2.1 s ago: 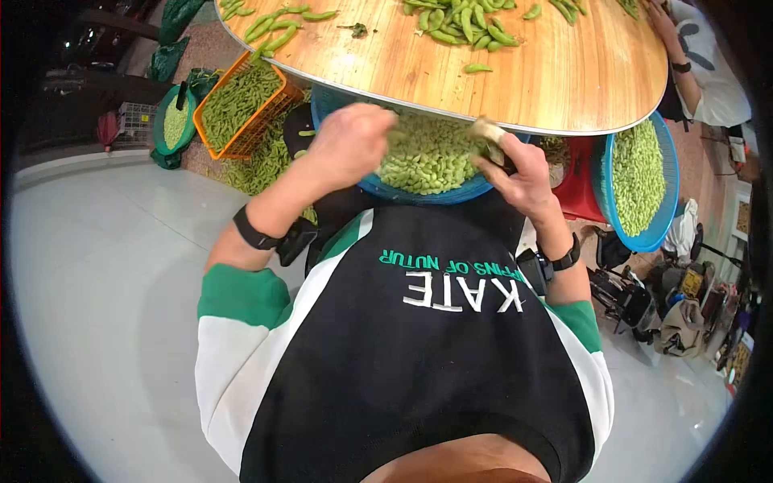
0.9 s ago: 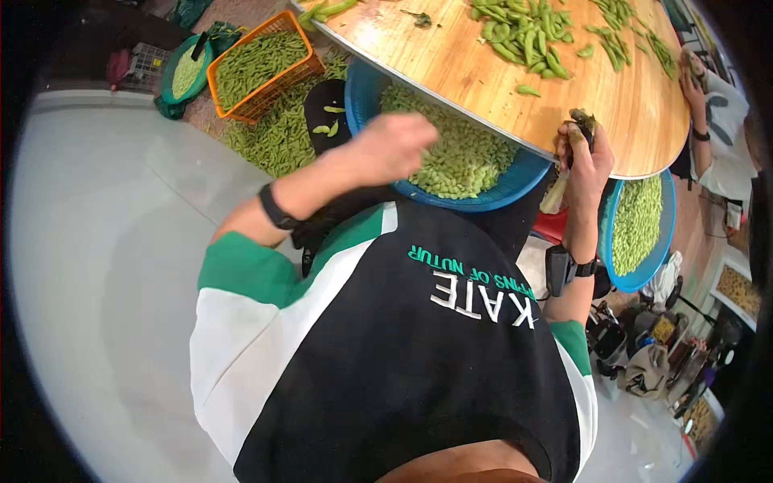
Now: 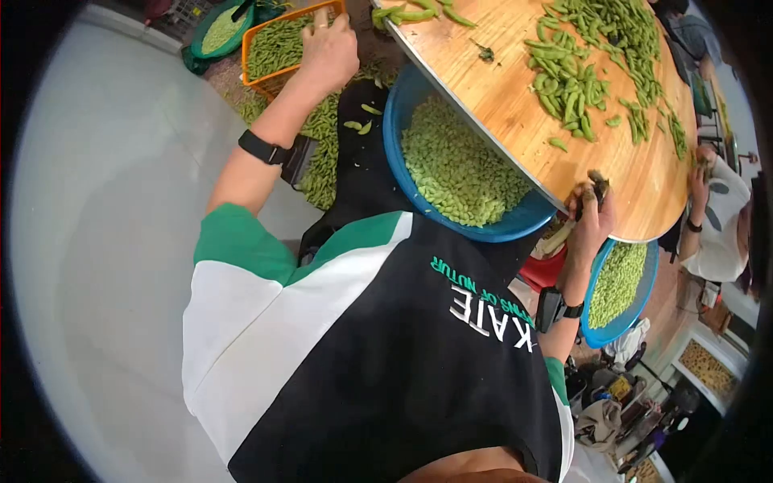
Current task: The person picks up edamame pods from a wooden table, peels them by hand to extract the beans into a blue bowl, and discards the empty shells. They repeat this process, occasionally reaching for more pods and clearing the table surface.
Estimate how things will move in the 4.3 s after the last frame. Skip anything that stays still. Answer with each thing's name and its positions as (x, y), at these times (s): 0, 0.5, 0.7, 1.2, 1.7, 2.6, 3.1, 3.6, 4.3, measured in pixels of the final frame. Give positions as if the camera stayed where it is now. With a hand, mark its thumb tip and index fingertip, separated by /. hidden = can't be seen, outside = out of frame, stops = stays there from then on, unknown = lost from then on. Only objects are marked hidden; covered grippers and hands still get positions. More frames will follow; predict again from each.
small knife with cream handle: (568, 225) (572, 230) (566, 240) (556, 235) (538, 229) (558, 237) (560, 201) (544, 212) (554, 241)
green edamame pod: (558, 144) (558, 144) hidden hidden hidden (566, 171) (546, 177) hidden hidden
left hand: (350, 40)/(353, 35) (548, 134)/(556, 129) (562, 151)/(561, 144) (563, 175)/(569, 164) (554, 170)/(553, 166) (571, 173)/(572, 174) (558, 178)/(557, 180) (503, 140)/(516, 136) (562, 95)/(559, 80)
right hand: (589, 186)/(590, 174) (598, 192)/(595, 175) (594, 203)/(589, 182) (582, 198)/(572, 186) (566, 189)/(557, 177) (573, 201)/(575, 173) (552, 195)/(564, 182) (531, 209)/(544, 188) (569, 206)/(567, 180)

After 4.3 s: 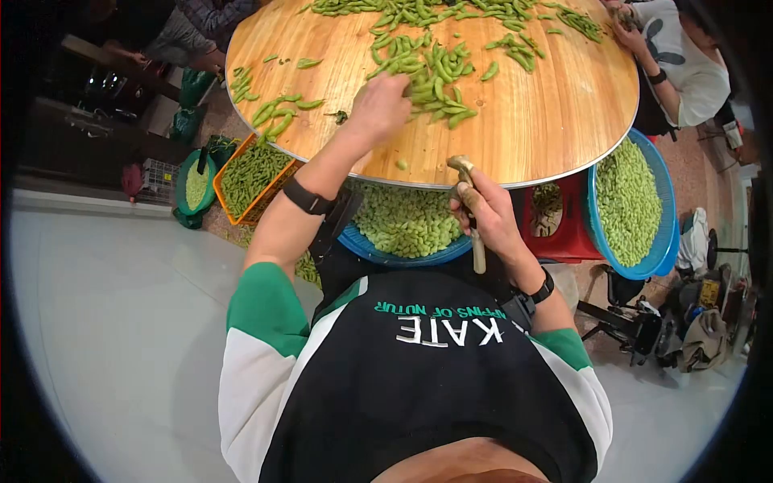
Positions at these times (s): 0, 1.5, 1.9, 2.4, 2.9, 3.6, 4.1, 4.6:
small knife with cream handle: (473, 227) (471, 229) (464, 232) (463, 200) (445, 212) (447, 235) (464, 163) (444, 196)
green edamame pod: hidden (446, 157) (443, 159) (436, 192) (413, 191) hidden hidden hidden
left hand: (407, 99)/(397, 88) (433, 173)/(433, 154) (431, 159)/(436, 164) (424, 204)/(422, 201) (406, 203)/(406, 192) (318, 190)/(320, 179) (397, 171)/(407, 162) (394, 119)/(393, 112)
right hand: (463, 188)/(451, 166) (471, 168)/(461, 173) (467, 171)/(448, 162) (452, 193)/(451, 172) (426, 206)/(433, 193) (446, 235)/(433, 217) (463, 166)/(467, 153) (436, 206)/(430, 184)

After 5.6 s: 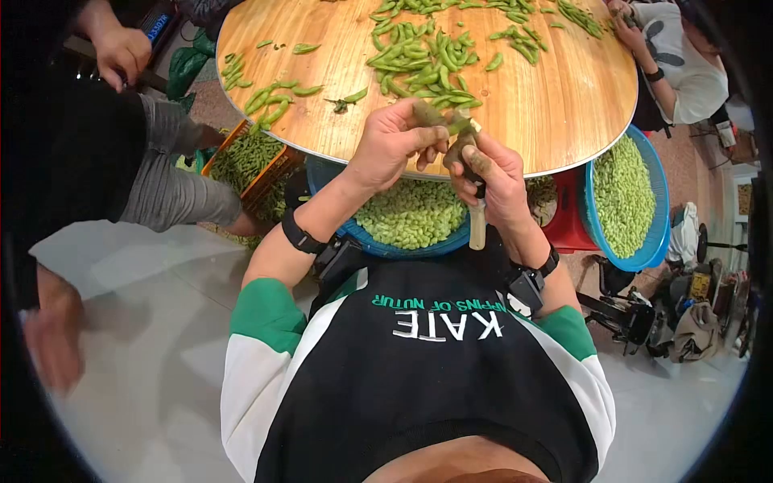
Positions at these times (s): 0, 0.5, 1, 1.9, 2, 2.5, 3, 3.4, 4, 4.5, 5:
small knife with cream handle: (478, 202) (488, 210) (483, 216) (464, 197) (464, 200) (484, 219) (474, 213) (476, 192) (465, 191) (466, 195) (472, 202)
green edamame pod: (455, 124) (452, 136) (453, 139) (441, 132) (435, 135) (443, 166) hidden hidden hidden hidden hidden
left hand: (439, 130)/(441, 124) (440, 149)/(436, 131) (435, 149)/(427, 141) (432, 127)/(444, 125) (434, 129)/(443, 125) (428, 198)/(422, 183) (355, 140)/(354, 131) (408, 101)/(400, 88) (425, 137)/(430, 129) (427, 137)/(435, 130) (418, 139)/(436, 130)
right hand: (470, 151)/(452, 137) (480, 144)/(463, 141) (475, 154)/(459, 154) (453, 154)/(444, 163) (448, 154)/(440, 162) (465, 177)/(446, 154) (457, 168)/(443, 137) (467, 146)/(456, 126) (454, 141)/(437, 130) (455, 144)/(438, 138) (460, 146)/(440, 133)

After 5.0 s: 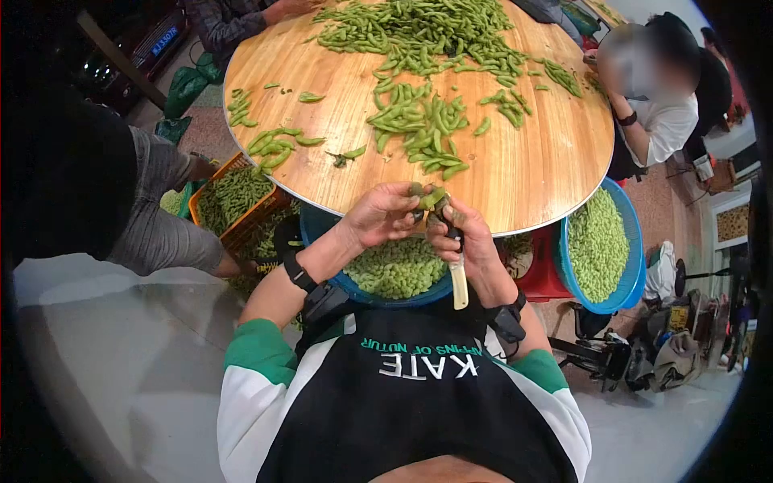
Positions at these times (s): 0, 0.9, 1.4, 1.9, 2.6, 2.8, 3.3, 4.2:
small knife with cream handle: (457, 258) (455, 222) (462, 251) (450, 232) (465, 259) (453, 272) (447, 270) (434, 244)
green edamame pod: (430, 199) (438, 203) (427, 216) (431, 225) (438, 223) (431, 216) (425, 218) hidden
left hand: (412, 200)/(429, 192) (424, 216)/(419, 216) (418, 222)/(418, 220) (418, 223)/(422, 217) (429, 223)/(431, 226) (424, 218)/(426, 221) (423, 218)/(423, 221) (289, 195)/(285, 190)
right hand: (449, 209)/(432, 196) (440, 215)/(447, 189) (441, 218)/(438, 207) (435, 235)/(439, 226) (450, 227)/(440, 210) (444, 233)/(432, 211) (439, 233)/(424, 216) (418, 246)/(415, 223)

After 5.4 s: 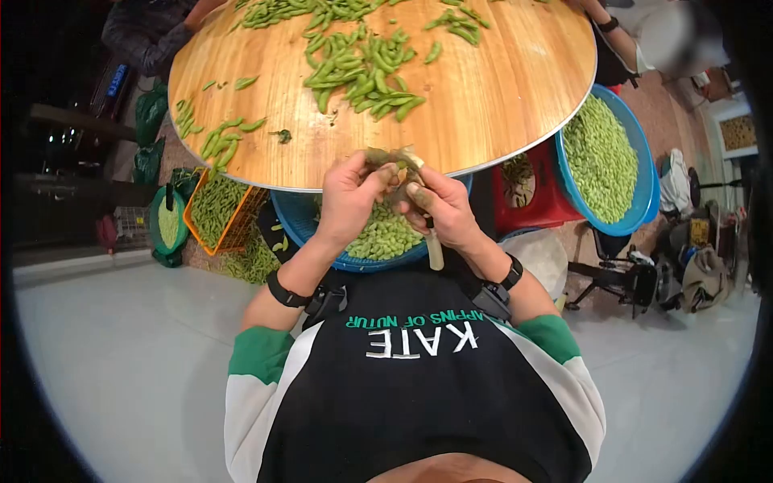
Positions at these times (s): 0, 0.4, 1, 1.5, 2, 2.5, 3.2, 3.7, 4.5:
small knife with cream handle: (430, 229) (420, 231) (389, 200) (434, 196) (433, 200) (406, 223) (398, 224) (389, 190) (434, 202)
green edamame pod: (397, 173) (387, 178) (359, 192) hidden hidden hidden hidden hidden hidden
green edamame pod: hidden hidden hidden hidden hidden (368, 161) (359, 169) (359, 183) hidden
left hand: (390, 168)/(391, 166) (377, 175)/(382, 176) (353, 186)/(356, 198) (323, 150)/(329, 138) (351, 122)/(355, 112) (359, 170)/(359, 163) (350, 173)/(353, 173) (353, 184)/(352, 187) (399, 109)/(393, 104)
right hand: (413, 188)/(393, 170) (405, 188)/(384, 176) (371, 204)/(367, 183) (425, 147)/(412, 138) (417, 149)/(403, 141) (381, 174)/(367, 174) (378, 182)/(362, 177) (366, 197)/(363, 172) (419, 155)/(408, 144)

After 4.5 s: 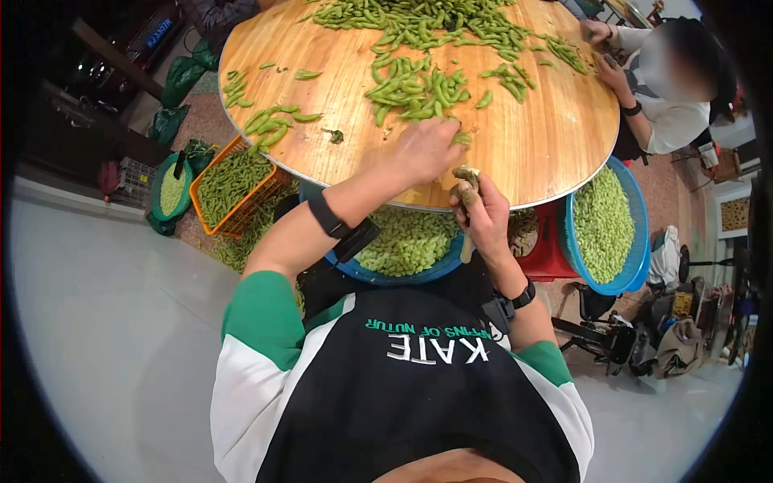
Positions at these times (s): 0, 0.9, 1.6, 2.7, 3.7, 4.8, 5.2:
small knife with cream handle: (467, 229) (446, 237) (422, 200) (467, 241) (432, 231) (434, 245) (437, 210)
green edamame pod: (461, 139) (425, 173) (414, 181) hidden hidden hidden hidden
green edamame pod: hidden (450, 147) (450, 147) (466, 139) (407, 166) (410, 186) (410, 208)
left hand: (454, 142)/(449, 137) (418, 179)/(421, 183) (404, 179)/(409, 183) (450, 146)/(450, 139) (396, 172)/(401, 169) (400, 192)/(404, 201) (403, 221)/(395, 219)
right hand: (465, 186)/(456, 174) (441, 187)/(426, 164) (425, 201)/(415, 176) (456, 216)/(447, 194) (431, 179)/(415, 180) (426, 203)/(414, 197) (424, 207)/(426, 184)

